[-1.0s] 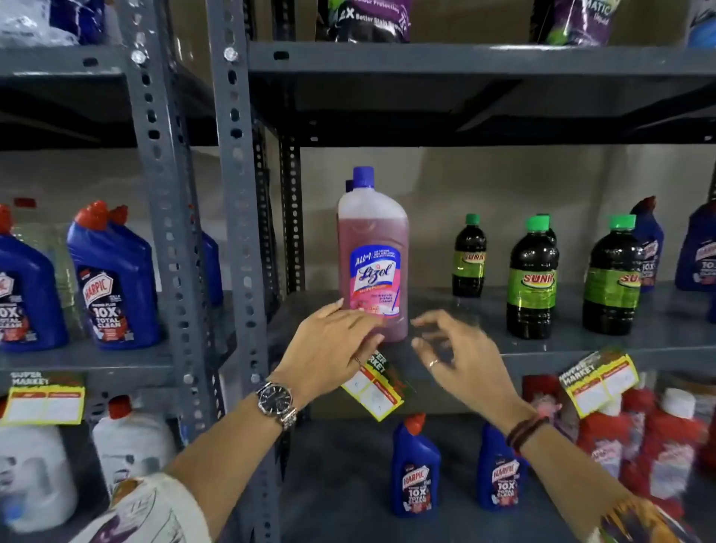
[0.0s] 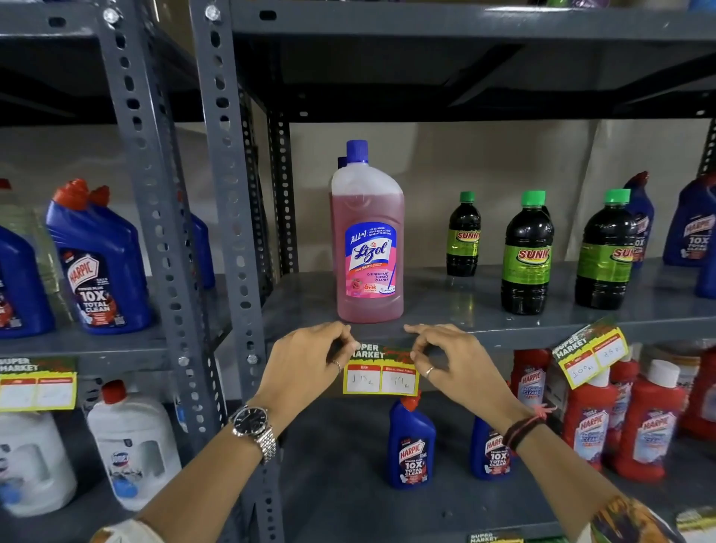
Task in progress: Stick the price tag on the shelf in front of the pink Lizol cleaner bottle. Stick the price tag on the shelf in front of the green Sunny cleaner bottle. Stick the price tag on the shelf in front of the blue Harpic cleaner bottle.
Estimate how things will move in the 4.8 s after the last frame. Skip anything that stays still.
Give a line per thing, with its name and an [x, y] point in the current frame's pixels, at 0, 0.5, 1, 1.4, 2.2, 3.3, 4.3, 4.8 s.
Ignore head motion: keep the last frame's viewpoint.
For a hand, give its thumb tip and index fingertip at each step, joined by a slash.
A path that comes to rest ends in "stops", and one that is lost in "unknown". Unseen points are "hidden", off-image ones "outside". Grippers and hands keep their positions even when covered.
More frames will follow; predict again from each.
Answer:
yellow supermarket price tag: [380, 372] [379, 364] [381, 362] [384, 362] [407, 360] [407, 360] [407, 360] hidden
yellow supermarket price tag: [591, 354] [591, 354] [591, 354] [591, 354] [607, 350] [608, 355] [599, 350] [596, 351]
left hand: [354, 345]/[348, 344] [353, 343]/[343, 343] [361, 343]/[344, 333] [364, 349]/[356, 331] [567, 359]/[546, 356] [577, 337]/[572, 339] [569, 334]/[561, 328] outside
right hand: [415, 358]/[417, 359] [411, 347]/[417, 342] [389, 339]/[409, 323] [446, 335]/[449, 322] [614, 322]/[610, 319] [630, 340]/[633, 340] [625, 324]/[639, 314] outside

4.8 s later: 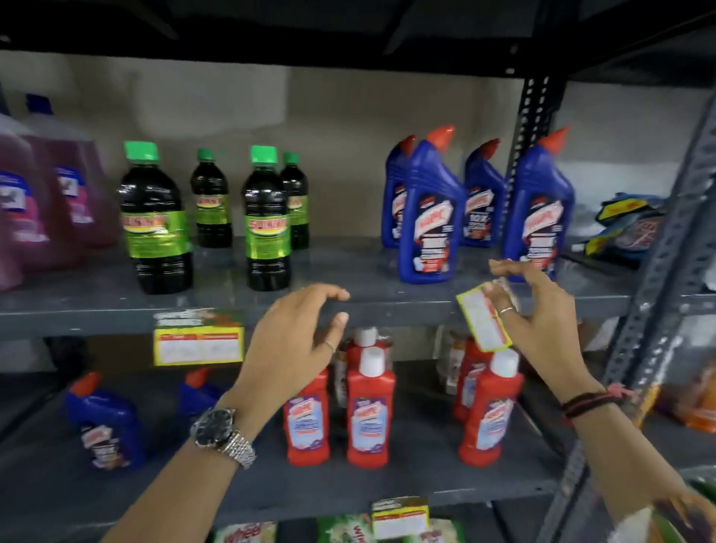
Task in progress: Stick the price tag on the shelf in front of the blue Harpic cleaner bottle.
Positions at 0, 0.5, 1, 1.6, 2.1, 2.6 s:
yellow supermarket price tag: [489, 315] [506, 318] [515, 318] [502, 328] stops
left hand: [343, 315]/[342, 296] [523, 270]/[516, 266] [477, 295]/[493, 295] [466, 310]/[475, 307] [489, 299]/[466, 298] [470, 309]/[468, 301]
right hand: [489, 288]/[493, 273] [528, 342]/[527, 336] [552, 301]/[553, 304] [538, 309]/[544, 311] [520, 302]/[548, 291] [536, 304]/[552, 294]

